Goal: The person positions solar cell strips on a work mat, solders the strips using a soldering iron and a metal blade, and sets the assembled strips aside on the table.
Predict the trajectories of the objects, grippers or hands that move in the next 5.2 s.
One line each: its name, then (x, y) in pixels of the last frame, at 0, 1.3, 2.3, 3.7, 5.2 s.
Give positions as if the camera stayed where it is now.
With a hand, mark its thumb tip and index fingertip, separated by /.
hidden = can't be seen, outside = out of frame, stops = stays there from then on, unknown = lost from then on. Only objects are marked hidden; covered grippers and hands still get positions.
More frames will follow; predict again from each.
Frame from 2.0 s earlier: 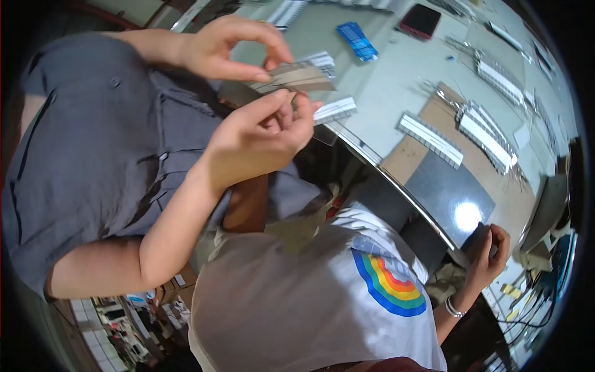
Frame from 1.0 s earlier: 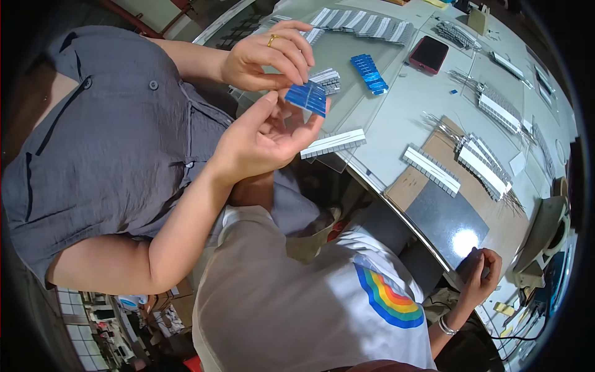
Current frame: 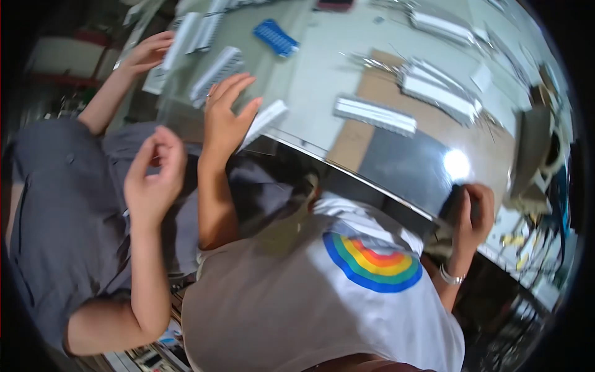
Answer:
left hand: (259, 102)/(254, 80) (372, 173)/(380, 146) (356, 173)/(361, 155) (242, 116)/(238, 102) (265, 155)/(251, 134)

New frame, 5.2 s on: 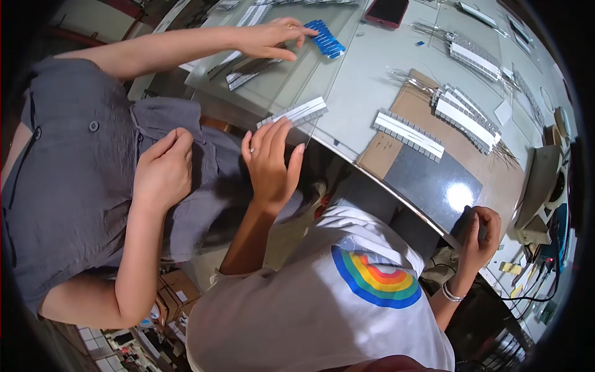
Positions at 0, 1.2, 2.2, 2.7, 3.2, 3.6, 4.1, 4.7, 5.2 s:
white and grey solar cell strip: (409, 135) (409, 135) (409, 135) (409, 135) (409, 135) (409, 135) (402, 114) (387, 87) (375, 87)
left hand: (298, 148)/(289, 123) (283, 127)/(273, 108) (422, 152)/(431, 138) (407, 147)/(417, 130) (462, 198)/(472, 190) (457, 177)/(466, 170) (389, 139)/(400, 117) (398, 125)/(402, 99) (460, 127)/(475, 116)
right hand: (476, 215)/(477, 213) (475, 216)/(476, 215) (468, 226)/(474, 220) (466, 225)/(471, 218) (464, 227)/(469, 221) (464, 228)/(469, 223) (465, 230)/(471, 227) (464, 228)/(470, 223) (472, 245)/(477, 241)

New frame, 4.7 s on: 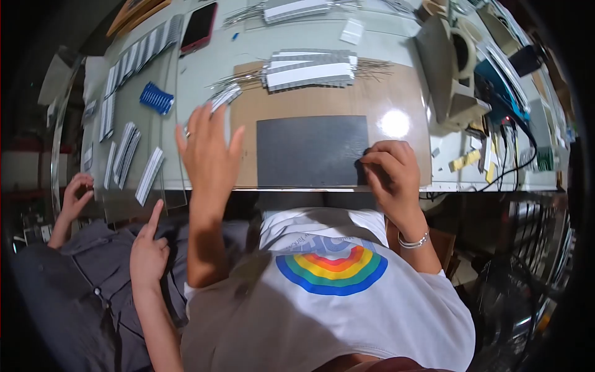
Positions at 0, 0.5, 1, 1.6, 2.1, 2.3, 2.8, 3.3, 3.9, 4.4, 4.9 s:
solar cell strip with wire leads: (310, 73) (314, 71) (310, 66) (324, 144) (324, 150) (323, 151) (327, 154) (330, 153) (330, 150) (348, 148) (352, 149)
left hand: (239, 130)/(225, 107) (300, 83)/(308, 62) (303, 78)/(306, 49) (314, 160)/(325, 124) (331, 198)/(336, 164) (331, 197)/(338, 164) (333, 196)/(341, 168) (335, 196)/(345, 168) (334, 195)/(340, 173) (340, 193)/(342, 165) (339, 191)/(341, 166)
right hand: (370, 168)/(368, 161) (389, 178)/(388, 172) (390, 181)/(388, 177) (405, 172)/(407, 168) (379, 171)/(383, 159) (370, 176)/(372, 163) (370, 147)/(373, 143) (386, 169)/(396, 145) (313, 153)/(310, 143) (274, 160)/(265, 154) (276, 161)/(264, 157)

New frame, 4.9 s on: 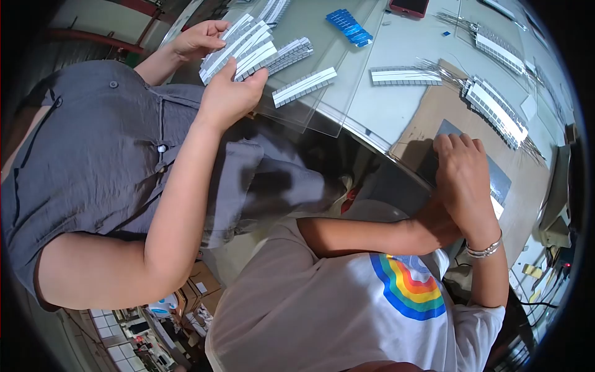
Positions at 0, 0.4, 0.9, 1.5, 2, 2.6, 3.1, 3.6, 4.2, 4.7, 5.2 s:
solar cell strip with wire leads: (493, 201) (494, 201) (472, 184) (472, 185) (474, 189) (474, 190) (472, 189) (476, 192) (475, 192) (472, 189) (468, 214)
left hand: (462, 225)/(478, 207) (460, 228)/(476, 213) (460, 225)/(473, 211) (459, 225)/(472, 211) (460, 221)/(477, 212) (452, 224)/(481, 210) (455, 222)/(483, 211) (464, 221)/(476, 210) (455, 224)/(480, 210) (456, 223)/(483, 208) (458, 231)/(464, 231)
right hand: (447, 166)/(444, 156) (446, 161)/(444, 156) (481, 186)/(483, 180) (492, 198)/(495, 197) (491, 204)/(496, 205) (492, 224)/(501, 213) unknown

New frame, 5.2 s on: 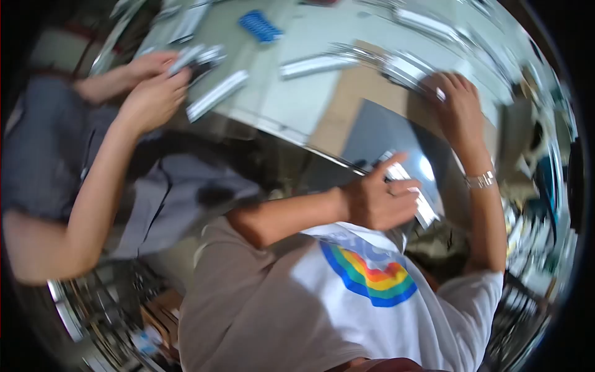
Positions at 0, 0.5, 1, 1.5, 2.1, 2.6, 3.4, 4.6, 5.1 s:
solar cell strip with wire leads: (409, 189) (223, 102) (225, 84) (223, 96) stops
solar cell strip with wire leads: (418, 76) (416, 71) (425, 80) (404, 157) (404, 160) (401, 159) (404, 158) (419, 165) (397, 155)
left hand: (401, 209)/(408, 207) (238, 100)/(236, 92) (219, 91)/(218, 84) (379, 205)/(396, 197) (396, 201)/(423, 181) (396, 199)/(420, 179) (400, 200)/(423, 180) (414, 195)/(420, 163) (400, 200)/(415, 180)
right hand: (433, 95)/(436, 77) (439, 87)/(435, 68) (452, 105)/(446, 76) (426, 185)/(431, 157) (450, 199)/(459, 191) (454, 187)/(457, 188) (451, 206)/(456, 196) (358, 138)/(348, 125) (402, 150)/(402, 143)

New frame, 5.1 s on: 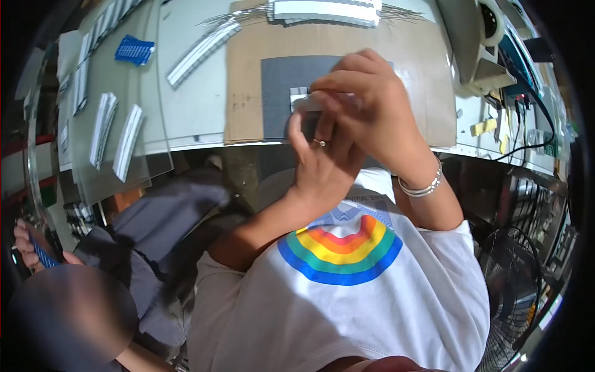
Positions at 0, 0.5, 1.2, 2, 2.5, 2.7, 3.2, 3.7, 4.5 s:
solar cell strip with wire leads: (330, 100) (337, 103) (343, 101) (345, 102) (345, 102) (343, 100) (357, 132) (101, 136) (131, 142)
solar cell strip with wire leads: (324, 10) (324, 10) (324, 10) (324, 10) (324, 10) (324, 10) (315, 3) outside (335, 101)
left hand: (356, 146)/(363, 118) (354, 138)/(364, 122) (351, 148)/(366, 117) (349, 149)/(363, 120) (356, 149)/(366, 116) (355, 149)/(368, 115) (361, 160)/(365, 154) (117, 129)/(114, 126) (351, 151)/(365, 121)
right hand: (327, 96)/(323, 88) (374, 105)/(377, 94) (509, 69)/(501, 62) (411, 95)/(414, 89) (381, 103)/(383, 96) (378, 100)/(384, 90) (346, 16)/outside outside (424, 131)/(435, 106)

